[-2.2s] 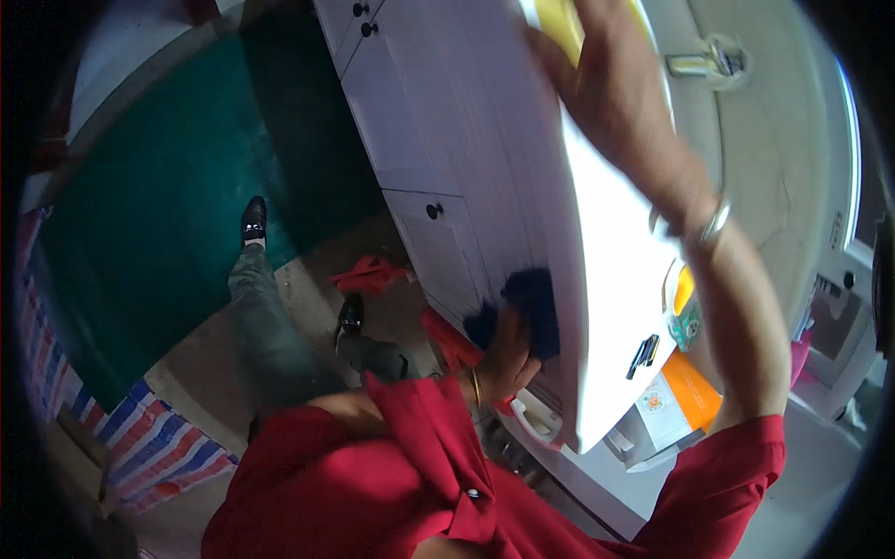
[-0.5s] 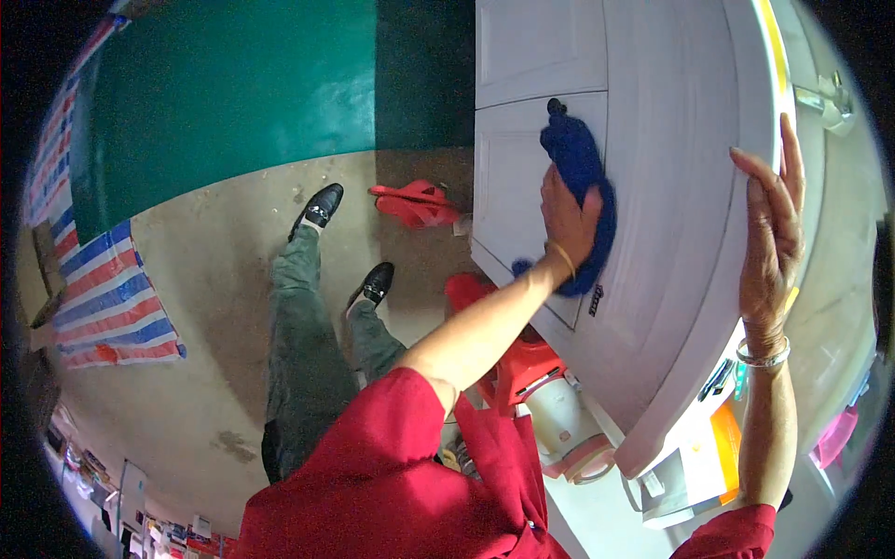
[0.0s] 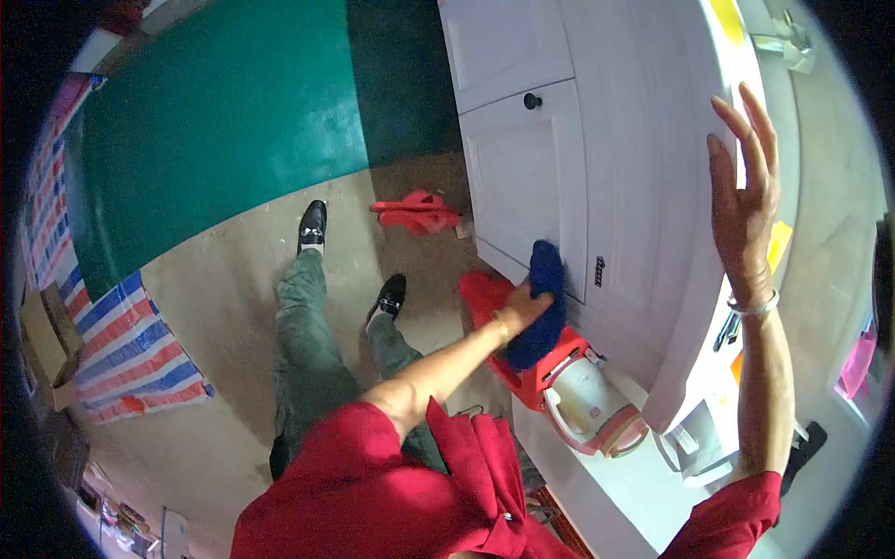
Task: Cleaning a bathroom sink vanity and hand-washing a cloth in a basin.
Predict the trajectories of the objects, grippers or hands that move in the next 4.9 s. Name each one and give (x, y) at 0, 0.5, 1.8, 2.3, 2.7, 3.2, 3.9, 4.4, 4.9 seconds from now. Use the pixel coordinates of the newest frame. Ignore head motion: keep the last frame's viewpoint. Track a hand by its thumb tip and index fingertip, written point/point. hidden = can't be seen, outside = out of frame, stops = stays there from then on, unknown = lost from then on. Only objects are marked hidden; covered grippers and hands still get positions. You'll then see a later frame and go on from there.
blue cloth: (541, 300) (361, 305) (353, 285) (350, 286) (345, 303) (350, 285) (392, 242) (469, 185) (470, 180)
red slipper: (413, 204) (413, 204) (400, 202) (399, 221) (398, 227) (402, 201) (400, 175) stops
left hand: (554, 297)/(544, 282) (354, 290)/(368, 296) (332, 272)/(363, 287) (336, 274)/(358, 293) (330, 292)/(343, 310) (337, 275)/(351, 290) (400, 235)/(394, 208) (481, 182)/(462, 164) (489, 181)/(468, 163)
right hand: (725, 144)/(720, 104) (421, 296)/(422, 290) (412, 203)/(431, 201) (434, 194)/(439, 191) (443, 196)/(447, 195) (418, 195)/(431, 189) (419, 357)/(430, 343) (442, 358)/(450, 345) (442, 343)/(446, 333)

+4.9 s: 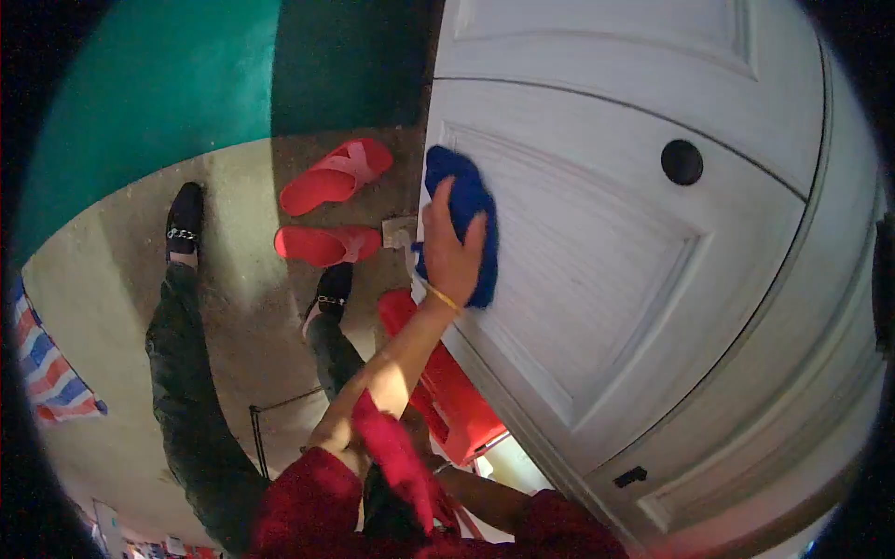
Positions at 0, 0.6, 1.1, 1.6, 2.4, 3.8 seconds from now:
blue cloth: (464, 221) (527, 258) (656, 320) (507, 159) (442, 194) (454, 297)
left hand: (496, 232)/(469, 190) (540, 253)/(510, 205) (657, 399)/(703, 304) (541, 167)/(516, 115) (459, 202)/(443, 167) (438, 270)/(409, 259)

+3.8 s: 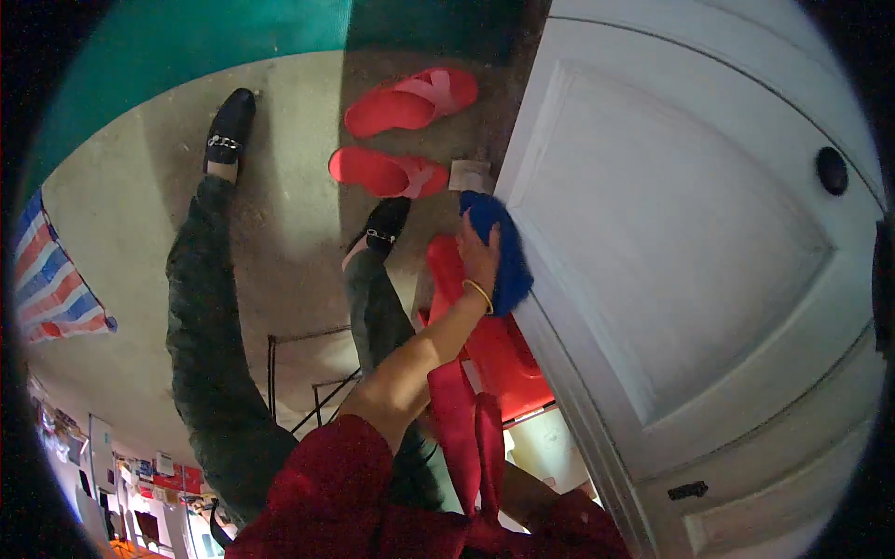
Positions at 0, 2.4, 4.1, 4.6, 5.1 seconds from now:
blue cloth: (499, 252) (200, 232) outside outside (638, 21)
left hand: (487, 219)/(456, 202) (238, 367)/(194, 73) outside outside (662, 37)/(657, 6)

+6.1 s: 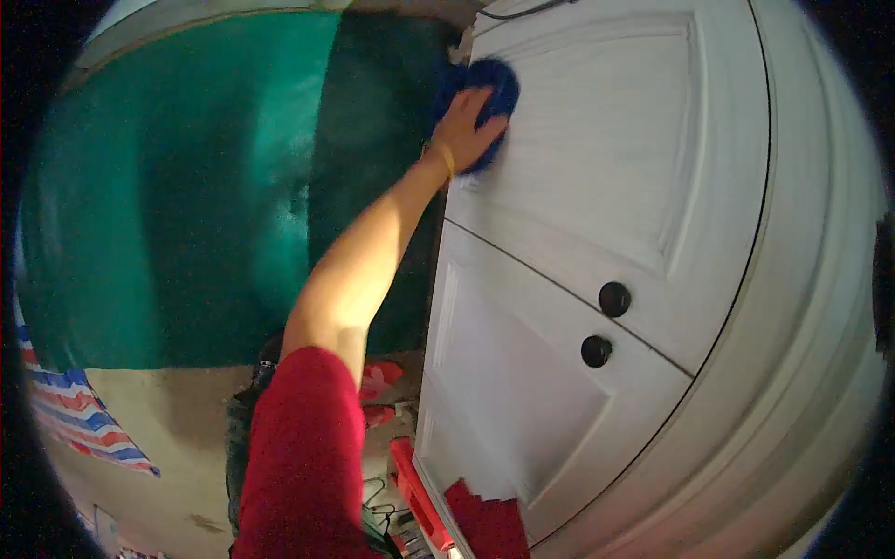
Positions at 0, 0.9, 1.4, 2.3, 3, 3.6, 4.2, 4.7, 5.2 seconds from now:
blue cloth: (480, 109) (448, 248) (475, 250) (704, 138) (685, 50) (745, 151) hidden (638, 530) outside
left hand: (499, 132)/(484, 95) (462, 240)/(450, 209) (484, 263)/(480, 229) (720, 149)/(709, 90) (711, 52)/(689, 21) (779, 196)/(761, 111) unknown
right hand: outside outside outside outside outside outside/(598, 547) outside outside outside

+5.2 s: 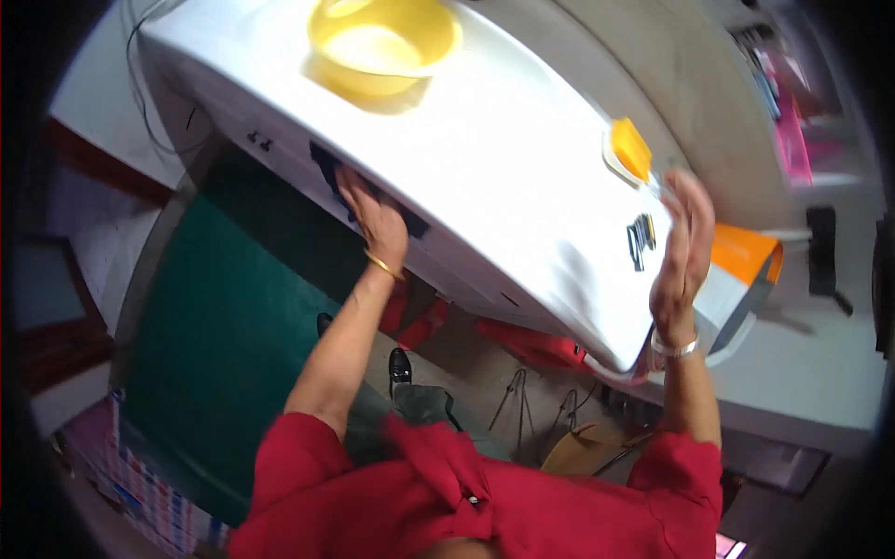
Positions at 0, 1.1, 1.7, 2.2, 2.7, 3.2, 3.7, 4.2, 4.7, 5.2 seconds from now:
blue cloth: (361, 189) (542, 272) (331, 118) (226, 39) (241, 38) outside (232, 20) outside outside outside
left hand: (396, 185)/(357, 161) (513, 295)/(558, 278) (329, 151)/(362, 117) (219, 63)/(242, 41) (236, 57)/(249, 47) outside (250, 25)/(260, 26) outside outside outside
right hand: (678, 226)/(682, 182) (594, 392)/(587, 380) (602, 273)/(593, 283) (608, 277)/(589, 295) (598, 303)/(582, 322) (597, 310)/(581, 328) (601, 302)/(584, 316) (594, 306)/(581, 321) (599, 300)/(587, 317) (603, 300)/(589, 317)

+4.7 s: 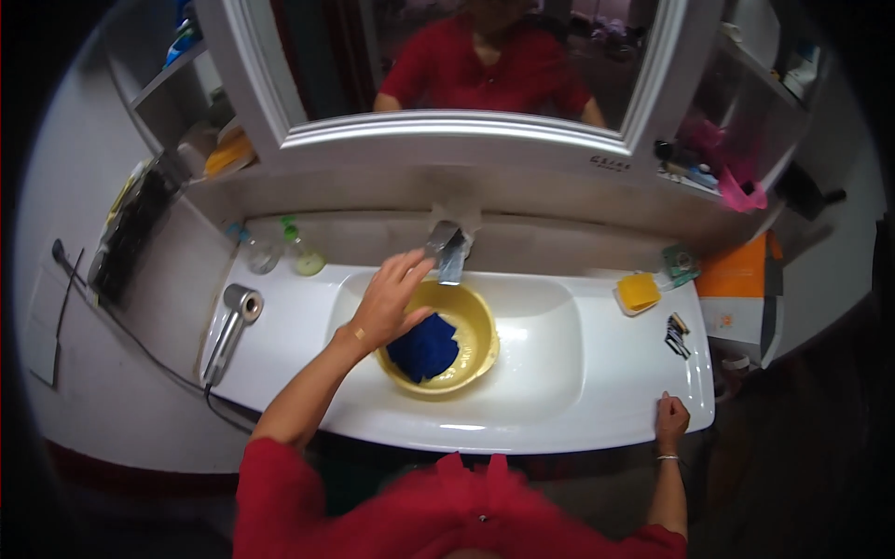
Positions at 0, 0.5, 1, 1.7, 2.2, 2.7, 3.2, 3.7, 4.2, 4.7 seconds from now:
left hand: (426, 314)/(428, 267) (437, 265)/(452, 236) (429, 234)/(445, 215) (431, 290)/(451, 291) (446, 311)/(443, 318) (468, 341)/(470, 340) (438, 313)/(438, 330) (465, 359)/(458, 364) (445, 344)/(444, 337) (441, 333)/(444, 326)
right hand: (664, 395)/(663, 409) (666, 394)/(664, 409) (667, 395)/(664, 411) (508, 292)/(470, 297) (439, 312)/(428, 313) (420, 324)/(411, 324) (410, 373)/(403, 352) (408, 398)/(397, 368) (421, 324)/(416, 332) (414, 334)/(411, 334)

